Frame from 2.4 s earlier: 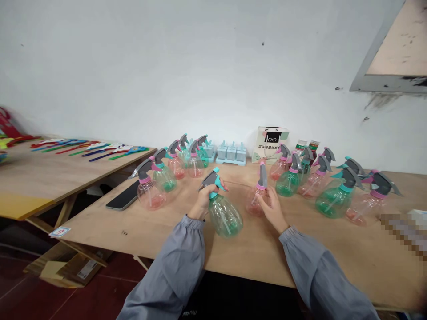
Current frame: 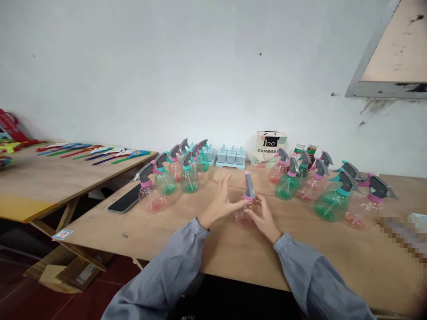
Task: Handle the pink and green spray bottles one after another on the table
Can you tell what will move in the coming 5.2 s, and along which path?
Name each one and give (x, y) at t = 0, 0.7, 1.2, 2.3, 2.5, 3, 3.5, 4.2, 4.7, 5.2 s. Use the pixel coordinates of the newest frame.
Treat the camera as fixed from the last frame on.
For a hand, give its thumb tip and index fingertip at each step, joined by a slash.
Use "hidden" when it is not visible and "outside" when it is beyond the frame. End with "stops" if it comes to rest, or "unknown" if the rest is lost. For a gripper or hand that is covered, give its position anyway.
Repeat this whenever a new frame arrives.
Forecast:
pink spray bottle: (246, 209) (229, 218) (227, 213) (226, 215) (219, 211) (176, 197) (178, 193) stops
green spray bottle with pink collar: (288, 183) (288, 183) (265, 191) (251, 197) (251, 198) (251, 198) (251, 197) (232, 209) (227, 213) (226, 212)
pink spray bottle: (278, 169) (278, 169) (278, 169) (278, 169) (278, 169) (278, 169) (278, 169) (278, 169) (278, 169) (259, 187)
left hand: (244, 199)/(232, 175) (224, 191)/(227, 186) (220, 189)/(223, 186) (222, 192)/(223, 187) (220, 189)/(221, 185) (181, 171)/(174, 168) (180, 170)/(152, 164) (248, 194)/(235, 173) (230, 186)/(231, 182) unknown
right hand: (245, 208)/(249, 195) (281, 182)/(298, 175) (263, 194)/(271, 181) (250, 202)/(255, 185) (251, 202)/(256, 186) (250, 202)/(256, 186) (251, 202)/(256, 186) (237, 222)/(238, 199) (272, 169)/(287, 164) (255, 194)/(266, 181)

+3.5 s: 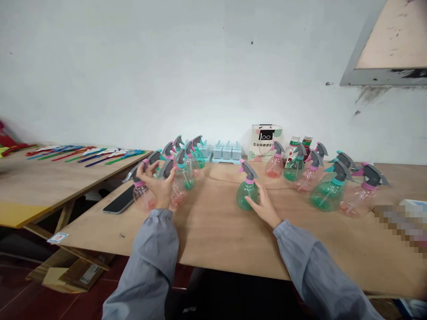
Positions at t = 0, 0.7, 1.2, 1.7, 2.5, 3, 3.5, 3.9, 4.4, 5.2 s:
green spray bottle with pink collar: (247, 192) (229, 204) (222, 208) (221, 207) (219, 206) (219, 204) (217, 201) (212, 191) (212, 191) (213, 158)
pink spray bottle: (274, 163) (274, 163) (274, 163) (255, 181) (250, 187) (250, 188) (250, 188) (249, 189) (250, 189) (246, 192)
left hand: (174, 168)/(144, 163) (244, 189)/(230, 169) (225, 182)/(226, 177) unknown
right hand: (247, 196)/(252, 180) (234, 216)/(234, 194) (268, 162)/(283, 157) (252, 189)/(262, 175) (249, 197)/(257, 181) (248, 198)/(255, 182) (248, 198)/(255, 182) (248, 199)/(255, 182) (247, 199)/(253, 182) (245, 203)/(251, 184)

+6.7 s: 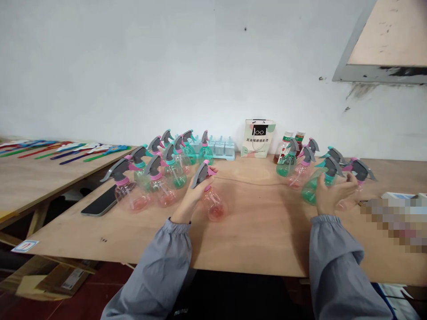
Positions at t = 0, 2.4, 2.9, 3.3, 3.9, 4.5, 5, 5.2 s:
pink spray bottle: (213, 200) (200, 198) (201, 187) (199, 170) (201, 164) stops
green spray bottle with teal collar: (318, 186) (261, 195) (261, 194) (260, 194) (255, 195) (232, 199) (227, 207) (222, 206)
left hand: (215, 177)/(215, 170) (204, 178)/(206, 171) (212, 191)/(195, 172) (205, 179)/(195, 166) (214, 170)/(196, 158) (242, 185)/(236, 168) (222, 187)/(224, 174) (213, 189)/(213, 179)
right hand: (321, 178)/(348, 173) (260, 186)/(263, 183) (260, 186)/(262, 183) (259, 186)/(262, 183) (250, 193)/(255, 183) (236, 207)/(241, 183) (293, 173)/(316, 170) (288, 174)/(311, 171)

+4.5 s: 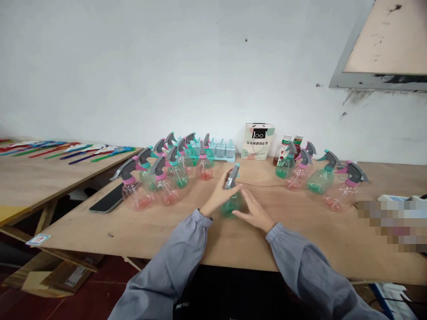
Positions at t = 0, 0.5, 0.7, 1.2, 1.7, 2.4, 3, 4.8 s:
green spray bottle with teal collar: (232, 199) (227, 206) (221, 205) (225, 205) (223, 206) (208, 196) (197, 179) (196, 176)
pink spray bottle: (298, 173) (301, 172) (300, 173) (293, 177) (255, 186) (255, 188) (255, 188) (223, 204)
left hand: (241, 185)/(236, 170) (222, 187)/(224, 175) (214, 188)/(214, 180) (215, 188)/(216, 180) (217, 189)/(218, 182) (209, 180)/(209, 176) (204, 164)/(197, 157) (224, 182)/(226, 173)
right hand: (236, 207)/(240, 184) (291, 175)/(314, 172) (287, 175)/(309, 173) (282, 180)/(301, 176) (251, 195)/(263, 181) stops

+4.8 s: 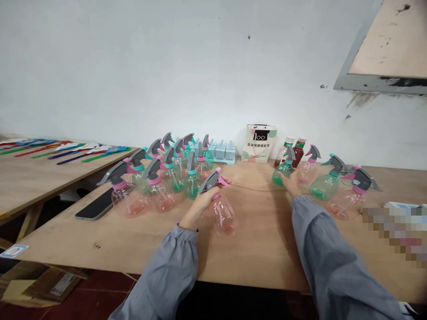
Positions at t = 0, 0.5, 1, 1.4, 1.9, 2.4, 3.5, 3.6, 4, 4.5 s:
pink spray bottle: (223, 212) (224, 214) (225, 211) (226, 212) (227, 213) (216, 213) (186, 199) stops
green spray bottle with teal collar: hidden (259, 197) (259, 198) (258, 199) (258, 199) (259, 199) (258, 200) (257, 201) (250, 210) (234, 215)
left hand: (225, 187)/(227, 177) (216, 191)/(215, 187) (217, 189)/(217, 184) (219, 191)/(220, 186) (222, 192)/(224, 182) (214, 193)/(212, 190) (195, 188)/(164, 171) (211, 197)/(190, 178) (266, 198)/(247, 176) (238, 183)/(237, 178)

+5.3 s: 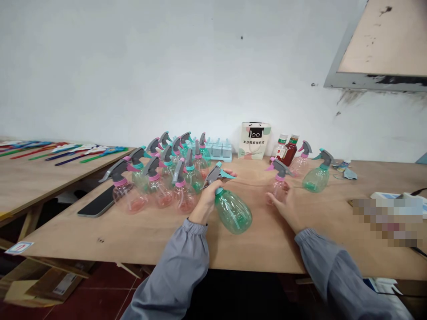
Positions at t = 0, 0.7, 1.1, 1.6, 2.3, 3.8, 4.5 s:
green spray bottle with teal collar: (232, 209) (233, 212) (233, 208) (232, 207) (223, 196) (222, 155) (222, 155)
pink spray bottle: (278, 188) (264, 191) (265, 191) (264, 191) (265, 191) (259, 195) (233, 203)
left hand: (225, 183)/(230, 175) (228, 186)/(230, 181) (226, 185)/(229, 181) (226, 184)/(229, 180) (228, 183)/(221, 170) (264, 192)/(250, 168) (238, 183)/(239, 176)
right hand: (268, 193)/(282, 181) (258, 198)/(271, 182) (258, 198)/(271, 182) (258, 198)/(271, 182) (258, 198)/(270, 183) (247, 206)/(262, 184) (305, 175)/(331, 176)

